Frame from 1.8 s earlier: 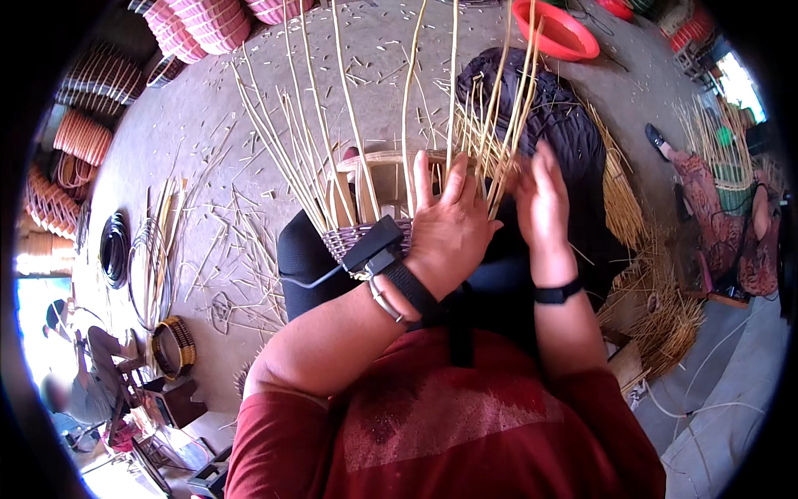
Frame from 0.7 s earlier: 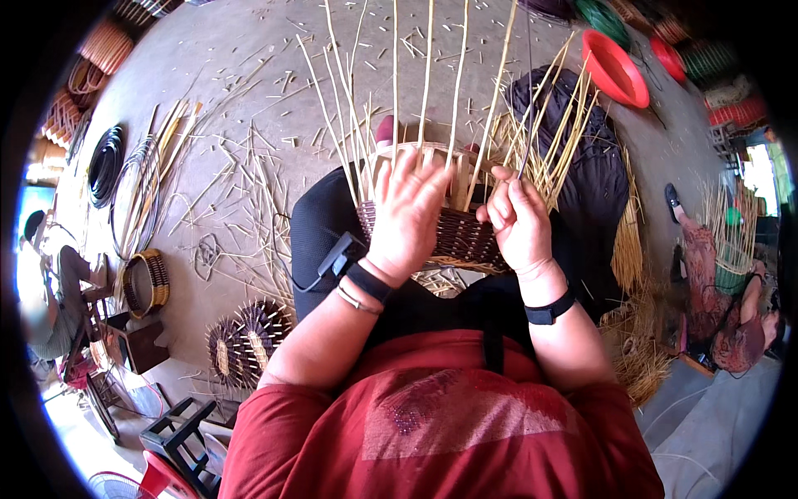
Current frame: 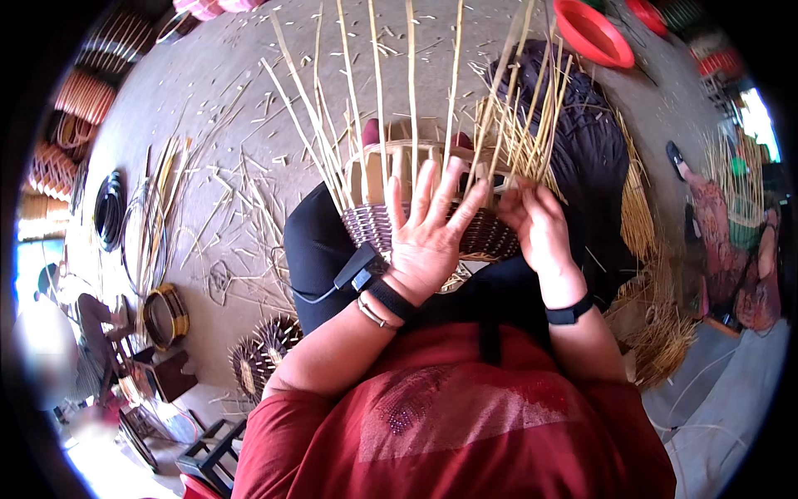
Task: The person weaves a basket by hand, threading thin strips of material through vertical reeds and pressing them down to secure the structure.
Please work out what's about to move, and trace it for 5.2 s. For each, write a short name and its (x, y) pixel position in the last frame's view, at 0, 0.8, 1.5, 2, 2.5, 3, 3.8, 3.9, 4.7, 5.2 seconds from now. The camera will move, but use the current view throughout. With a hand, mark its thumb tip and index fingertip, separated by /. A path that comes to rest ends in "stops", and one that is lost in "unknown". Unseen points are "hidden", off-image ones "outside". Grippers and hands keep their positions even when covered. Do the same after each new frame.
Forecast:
partly woven basket on wooden form: (430, 212) (426, 208) (446, 207) (438, 204) (449, 197) (442, 187) (478, 215) (479, 224) (488, 210) (493, 197)
dark purple weaving strip: (524, 168) (501, 116) (543, 111) (485, 77) (559, 121) (617, 169) (601, 152) (603, 160) (573, 100) (585, 200)
left hand: (463, 228)/(474, 187) (495, 228)/(502, 201) (449, 184)/(438, 178) (517, 242)/(503, 179) (537, 246)/(549, 198) (559, 216)/(540, 199) (459, 180)/(456, 141) (465, 200)/(465, 159) (508, 248)/(498, 207) (518, 247)/(551, 201)
right hand: (536, 187)/(525, 174) (514, 160)/(516, 132) (570, 168)/(541, 150) (509, 113)/(512, 83) (585, 180)/(581, 165) (618, 198)/(601, 179) (592, 176)/(568, 160) (588, 179)/(569, 166) (562, 142)/(596, 102) (581, 216)/(573, 207)

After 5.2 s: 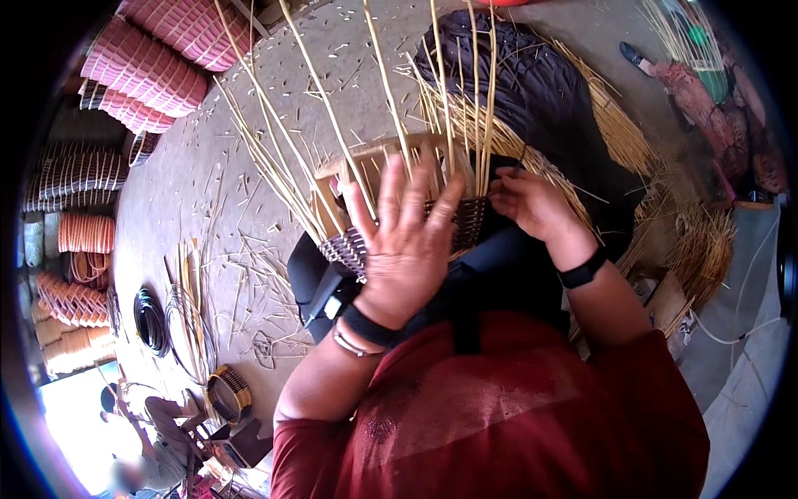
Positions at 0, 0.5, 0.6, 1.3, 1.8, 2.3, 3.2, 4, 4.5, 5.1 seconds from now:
partly woven basket on wooden form: (401, 206) (387, 203) (379, 204) (367, 227) (378, 225) (367, 216) (381, 223) (375, 217) stops
dark purple weaving strip: (517, 156) (535, 127) (535, 115) (456, 138) (407, 156) (373, 105) (389, 132) (425, 122) (364, 91) (413, 85)
left hand: (454, 237)/(453, 183) (491, 210)/(469, 185) (481, 201)/(454, 177) (398, 244)/(360, 209) (410, 247)/(380, 213) (433, 227)/(414, 201) (363, 244)/(342, 224) (427, 231)/(420, 191) (450, 227)/(421, 192) (455, 220)/(456, 183)
right hand: (520, 174)/(509, 169) (534, 153)/(526, 139) (535, 142)/(507, 131) (387, 153)/(379, 157) (424, 168)/(422, 133) (415, 144)/(396, 115) (397, 163)/(378, 165) (451, 129)/(421, 134) (398, 116)/(389, 89) (452, 125)/(440, 103)

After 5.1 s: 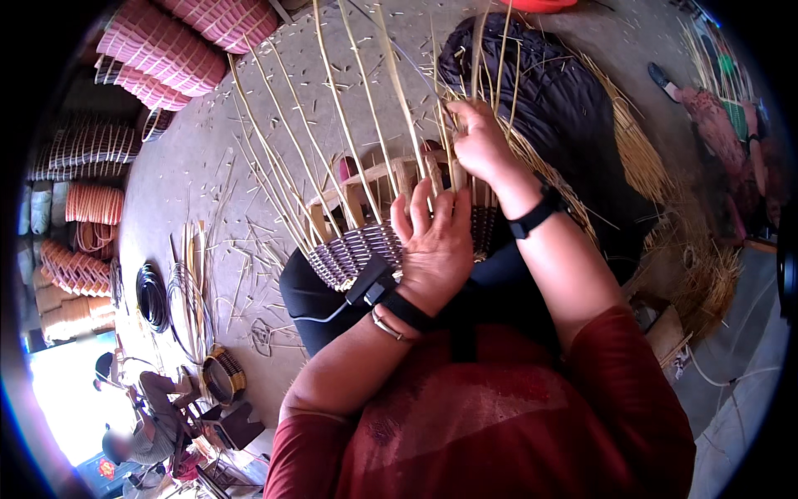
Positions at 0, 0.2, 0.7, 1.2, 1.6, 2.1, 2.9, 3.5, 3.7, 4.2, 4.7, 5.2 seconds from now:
partly woven basket on wooden form: (389, 227) (388, 230) (403, 240) (400, 234) (404, 231) (410, 226) (393, 218) (384, 240) (343, 258) (370, 245) (371, 237) (376, 225)
dark purple weaving strip: (436, 94) (463, 80) (465, 136) (441, 110) (429, 98) (451, 77) (459, 80) (439, 205) (257, 253) (404, 139) (395, 127) (387, 117)
left hand: (465, 240)/(470, 203) (483, 230)/(474, 205) (381, 210)/(383, 225) (465, 259)/(424, 209) (460, 259)/(429, 212) (456, 257)/(428, 220) (478, 240)/(479, 208) (375, 219)/(364, 222) (313, 249)/(317, 262) (356, 235)/(332, 215) (396, 253)/(367, 232) (434, 241)/(410, 200)
right hand: (472, 139)/(463, 115) (509, 147)/(517, 112) (483, 174)/(433, 160) (417, 137)/(404, 112) (434, 135)/(431, 115) (484, 143)/(490, 95) (472, 121)/(474, 91) (577, 112)/(516, 107) (280, 306)/(252, 292) (430, 168)/(407, 170) (388, 152)/(394, 109) (405, 133)/(405, 90)

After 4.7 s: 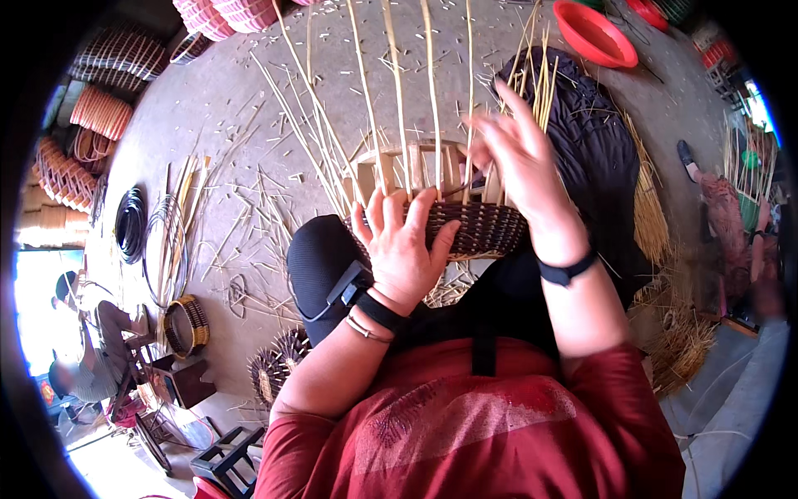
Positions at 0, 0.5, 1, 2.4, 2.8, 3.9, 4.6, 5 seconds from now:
partly woven basket on wooden form: (439, 212) (446, 203) (429, 234) (427, 224) (448, 220) (436, 219) (448, 242) (492, 236)
dark purple weaving strip: (500, 117) (487, 106) (463, 125) (480, 115) (488, 124) hidden (510, 151) (586, 154)
left hand: (458, 237)/(438, 206) (495, 236)/(487, 189) (418, 202)/(410, 218) (507, 247)/(491, 207) (503, 243)/(493, 208) (541, 251)/(540, 208) (425, 198)/(382, 166) (478, 206)/(456, 153)
right hand: (493, 137)/(503, 101) (497, 127)/(514, 89) (503, 210)/(453, 185) (491, 144)/(502, 93) (549, 171)/(540, 142) (567, 156)/(576, 145) (536, 185)/(508, 195) (602, 212)/(579, 206)

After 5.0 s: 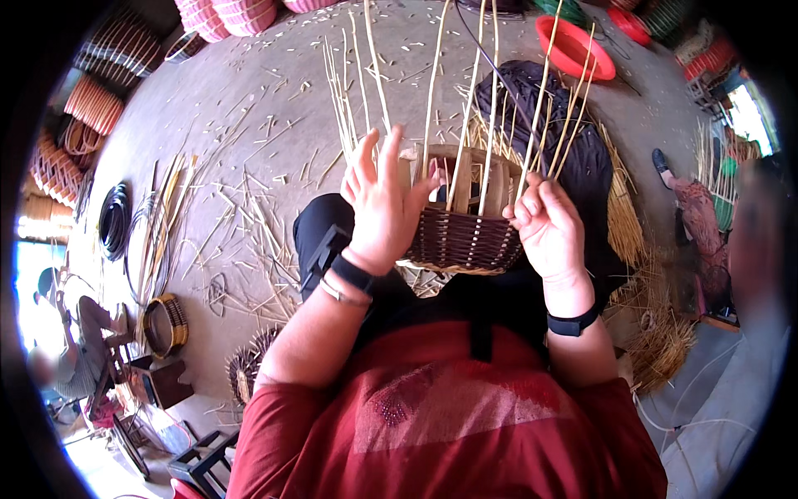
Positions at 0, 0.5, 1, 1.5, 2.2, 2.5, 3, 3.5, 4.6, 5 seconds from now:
partly woven basket on wooden form: (455, 222) (455, 215) (449, 202) (450, 201) (419, 202) (415, 212) (406, 210) (407, 209) (415, 201) (412, 209)
dark purple weaving strip: (536, 143) (505, 108) (570, 169) (574, 157) (544, 178) (489, 104) (478, 137) (465, 109) (523, 130) (532, 172)
left hand: (442, 197)/(421, 148) (472, 247)/(462, 207) (498, 256)/(512, 214) (505, 259)/(517, 223) (516, 241)/(505, 237) (395, 213)/(395, 189) (441, 228)/(450, 185) (458, 242)/(449, 207) (463, 245)/(473, 214) (467, 242)/(481, 211)
right hand: (554, 194)/(532, 189) (515, 157)/(539, 111) (564, 194)/(549, 187) (571, 197)/(561, 180) (566, 186)/(560, 176) (499, 124)/(457, 113) (485, 171)/(467, 170) (463, 149)/(492, 115) (543, 63)/(533, 64) (526, 196)/(516, 192)

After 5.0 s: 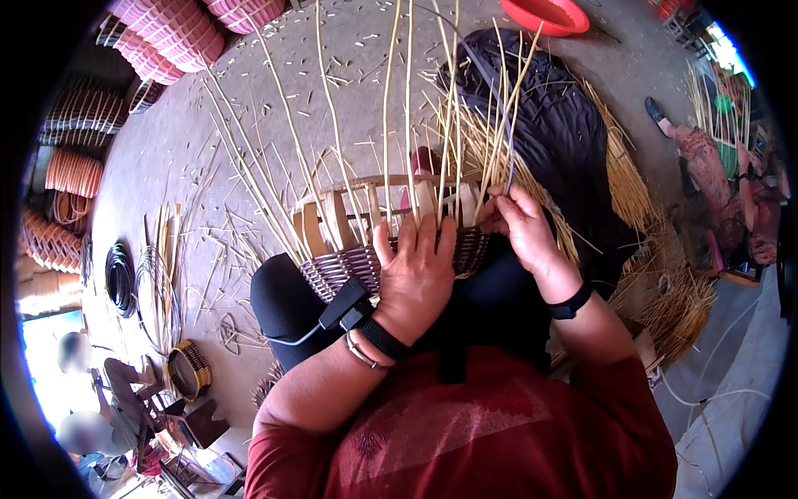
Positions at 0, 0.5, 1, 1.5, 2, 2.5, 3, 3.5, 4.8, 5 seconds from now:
partly woven basket on wooden form: (380, 243) (379, 243) (374, 257) (393, 253) (389, 252) (397, 252) (383, 246) (386, 239) (417, 242) (425, 243)
dark purple weaving strip: (511, 168) (460, 93) (387, 149) (446, 160) (469, 169) (497, 182) (535, 182) (558, 183) (351, 60) (500, 82)
left hand: (448, 265)/(457, 230) (452, 256)/(444, 229) (372, 261)/(372, 245) (402, 189)/(381, 147) (423, 230)/(403, 172) (431, 190)/(396, 176) (482, 258)/(466, 211) (489, 220)/(468, 204) (414, 255)/(411, 225) (411, 257)/(412, 235)
right hand: (507, 199)/(496, 195) (467, 165)/(493, 123) (409, 193)/(378, 185) (454, 184)/(428, 179) (398, 152)/(379, 131) (502, 229)/(462, 195) (482, 139)/(468, 135) (568, 201)/(541, 189) (387, 113)/(373, 76) (521, 166)/(507, 128)

